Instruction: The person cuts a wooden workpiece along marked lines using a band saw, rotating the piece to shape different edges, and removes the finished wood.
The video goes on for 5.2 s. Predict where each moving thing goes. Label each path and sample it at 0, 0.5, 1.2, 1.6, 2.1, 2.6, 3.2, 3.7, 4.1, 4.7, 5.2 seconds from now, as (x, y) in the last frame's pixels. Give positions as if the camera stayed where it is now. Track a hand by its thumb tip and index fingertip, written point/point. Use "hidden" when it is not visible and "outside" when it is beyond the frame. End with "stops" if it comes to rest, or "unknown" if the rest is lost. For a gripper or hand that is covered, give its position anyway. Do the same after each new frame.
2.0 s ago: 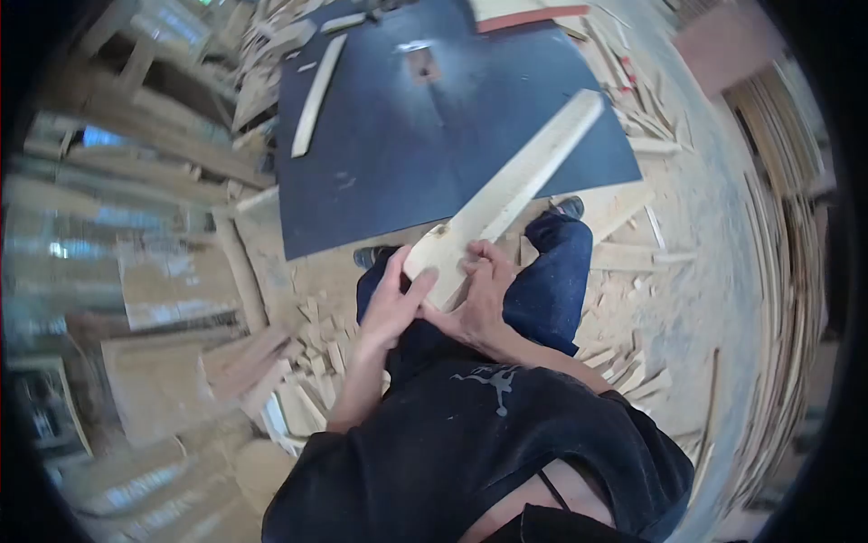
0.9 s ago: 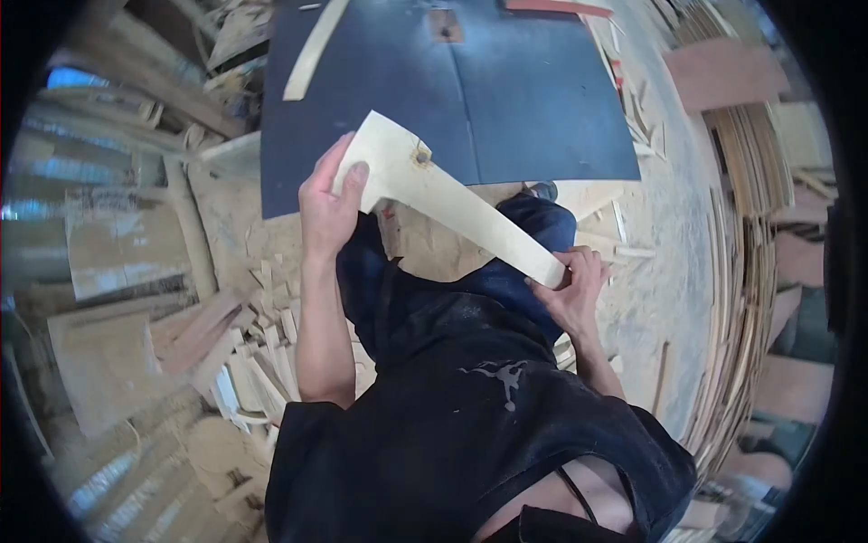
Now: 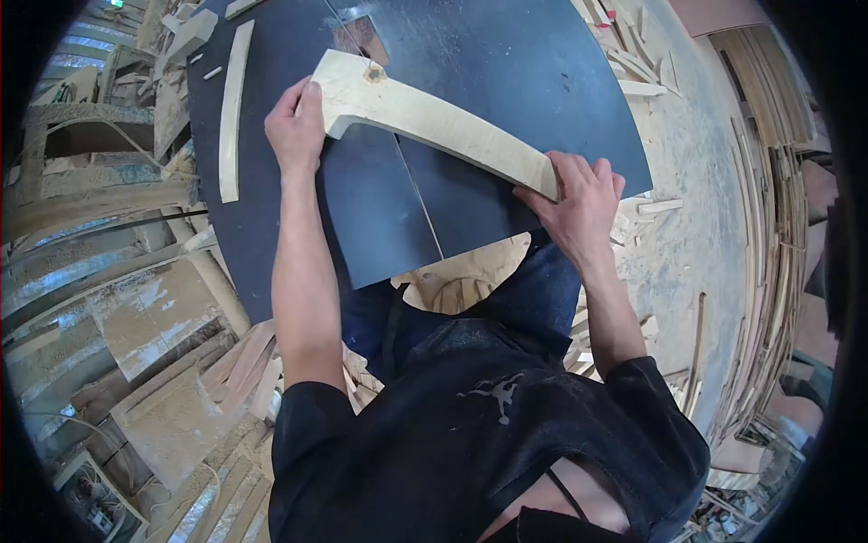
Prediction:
pale tapered wooden leg workpiece with a knot: (437, 124) (436, 114) (437, 112) (438, 112) (438, 114) (439, 114) (436, 115) (433, 118) (431, 117) (427, 118) (416, 127)
left hand: (312, 86)/(312, 80) (307, 76)/(307, 70) (305, 73)/(306, 68) (305, 71)/(305, 66) (304, 70)/(305, 66) (302, 65)/(303, 65) (298, 66)/(302, 70) (297, 66)/(300, 73) (296, 61)/(299, 67) (294, 59)/(294, 67) (294, 53)/(293, 60)
right hand: (522, 193)/(546, 157) (514, 178)/(538, 144) (512, 176)/(535, 142) (511, 175)/(534, 142) (511, 177)/(536, 145) (506, 178)/(532, 144) (505, 178)/(532, 144) (499, 184)/(527, 149) (493, 185)/(523, 152) (490, 189)/(518, 154) (475, 209)/(498, 168)

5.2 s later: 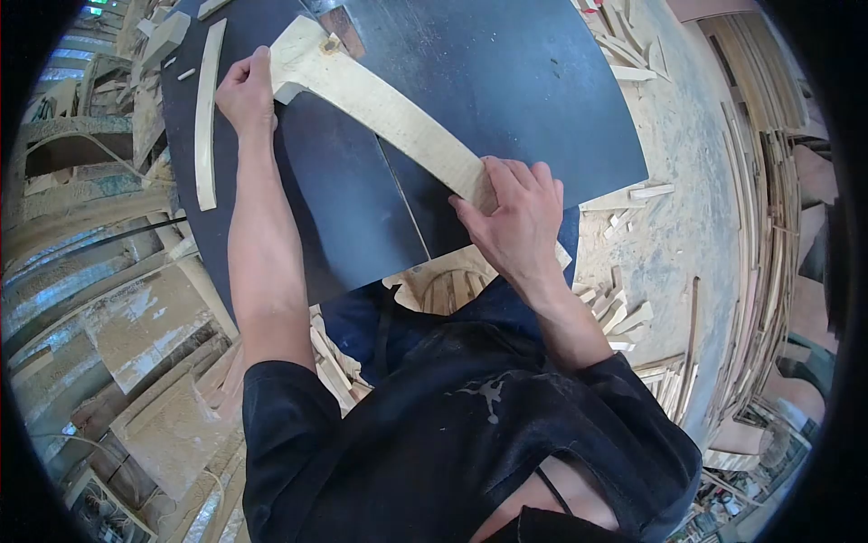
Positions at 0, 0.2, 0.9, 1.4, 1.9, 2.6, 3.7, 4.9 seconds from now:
pale tapered wooden leg workpiece with a knot: (395, 119) (395, 119) (404, 111) (395, 115) (390, 117) (381, 121) (372, 124) (359, 131)
right hand: (461, 205)/(484, 161) (459, 203)/(483, 161) (481, 190)/(498, 145) (464, 198)/(485, 155) (455, 201)/(477, 158) (445, 209)/(462, 166) (430, 218)/(450, 174) (398, 233)/(422, 196)

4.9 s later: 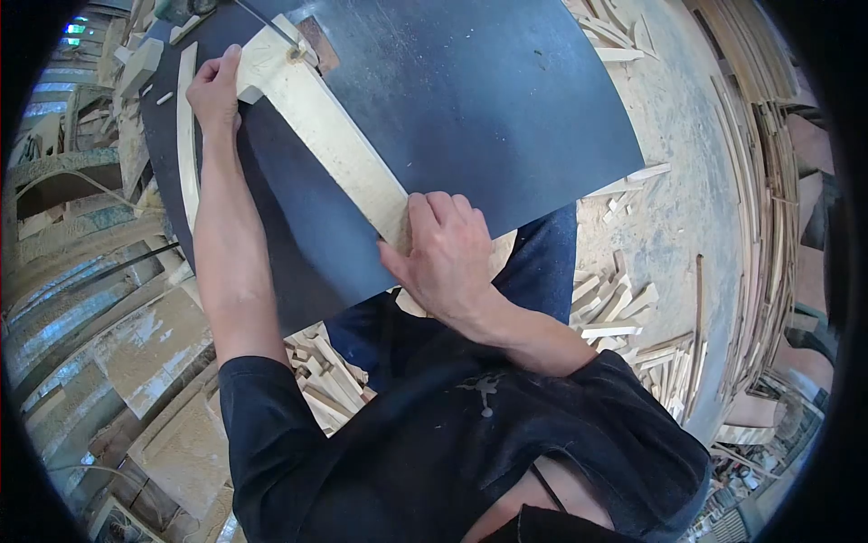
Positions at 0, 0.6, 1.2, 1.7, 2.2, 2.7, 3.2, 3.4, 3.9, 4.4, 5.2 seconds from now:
pale tapered wooden leg workpiece with a knot: (339, 147) (341, 142) (350, 152) (387, 251) (388, 272) (444, 232) (440, 201) (441, 210) (433, 193) (438, 188) (433, 182)
right hand: (390, 247)/(410, 208) (395, 238)/(414, 201) (412, 246)/(429, 202) (450, 336)/(462, 303) (445, 209)/(442, 176) (417, 135)/(428, 79) (402, 111)/(408, 60) (403, 120)/(405, 70) (396, 100)/(401, 54) (397, 95)/(398, 53) (393, 92)/(396, 50)

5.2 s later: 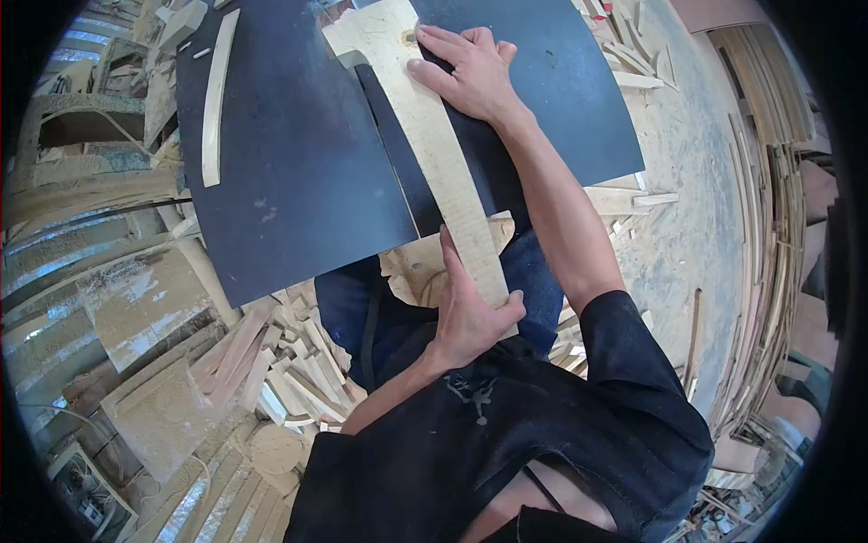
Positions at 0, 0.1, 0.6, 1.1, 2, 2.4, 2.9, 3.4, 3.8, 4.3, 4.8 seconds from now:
pale tapered wooden leg workpiece with a knot: (439, 155) (438, 154) (433, 158) (429, 157) (425, 147) (424, 142) (424, 137) (420, 128) (407, 119) (342, 143) (322, 133)
left hand: (517, 295)/(441, 226) (515, 295)/(440, 225) (499, 304)/(428, 232) (495, 303)/(424, 229) (494, 288)/(422, 214) (493, 283)/(421, 204) (491, 274)/(418, 197) (488, 265)/(413, 189) (472, 254)/(415, 179) (327, 295)/(300, 277) (298, 279)/(271, 263)
right hand: (414, 71)/(422, 36) (414, 70)/(422, 36) (411, 77)/(420, 41) (413, 74)/(419, 41) (406, 61)/(411, 33) (404, 55)/(409, 30) (401, 49)/(408, 25) (399, 44)/(407, 18) (395, 40)/(405, 12) (403, 60)/(420, 7) (397, 50)/(417, 4)

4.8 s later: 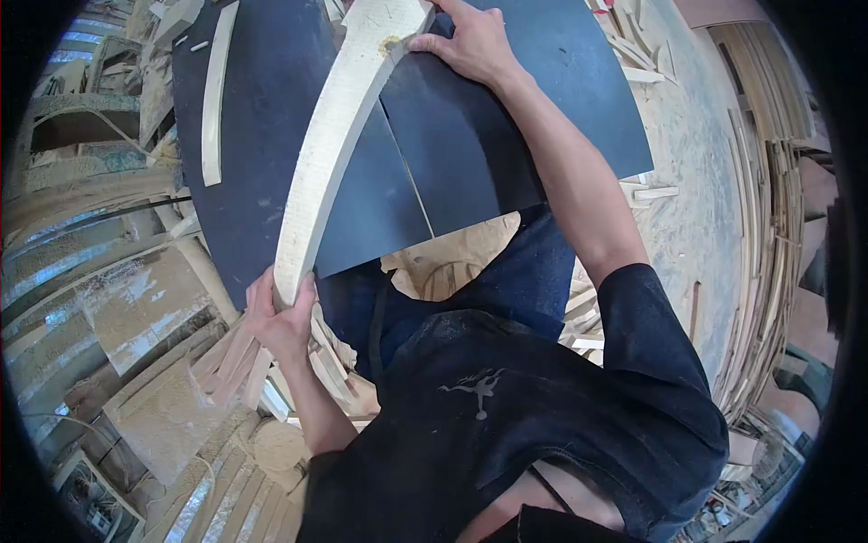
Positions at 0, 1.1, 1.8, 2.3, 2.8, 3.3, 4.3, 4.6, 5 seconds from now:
pale tapered wooden leg workpiece with a knot: (331, 129) (321, 126) (325, 124) (321, 124) (314, 126) (304, 127) (316, 126) (318, 124) (326, 123)
left hand: (307, 279)/(278, 264) (283, 270)/(258, 253) (295, 270)/(268, 255) (290, 267)/(264, 253) (272, 266)/(249, 249) (258, 258)/(235, 240) (279, 265)/(255, 249) (283, 265)/(258, 250) (298, 268)/(270, 254)

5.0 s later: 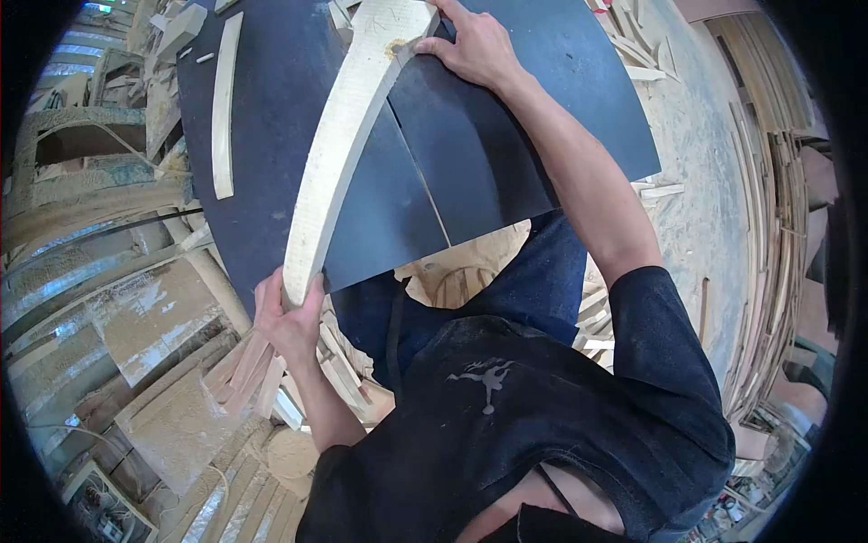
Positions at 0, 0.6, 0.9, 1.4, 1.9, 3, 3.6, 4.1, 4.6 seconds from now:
pale tapered wooden leg workpiece with a knot: (339, 134) (338, 133) (340, 136) (393, 221) (458, 240) hidden hidden hidden hidden
left hand: (315, 280)/(287, 266) (318, 278)/(290, 266) (320, 274)/(291, 265) (377, 363)/(353, 342) (425, 362)/(410, 338) (436, 332)/(435, 313) (437, 355)/(434, 335) unknown
right hand: (415, 42)/(434, 2) (415, 41)/outside (414, 37)/outside (505, 134)/(522, 105) (456, 340)/(440, 307) (615, 334)/(611, 334) unknown

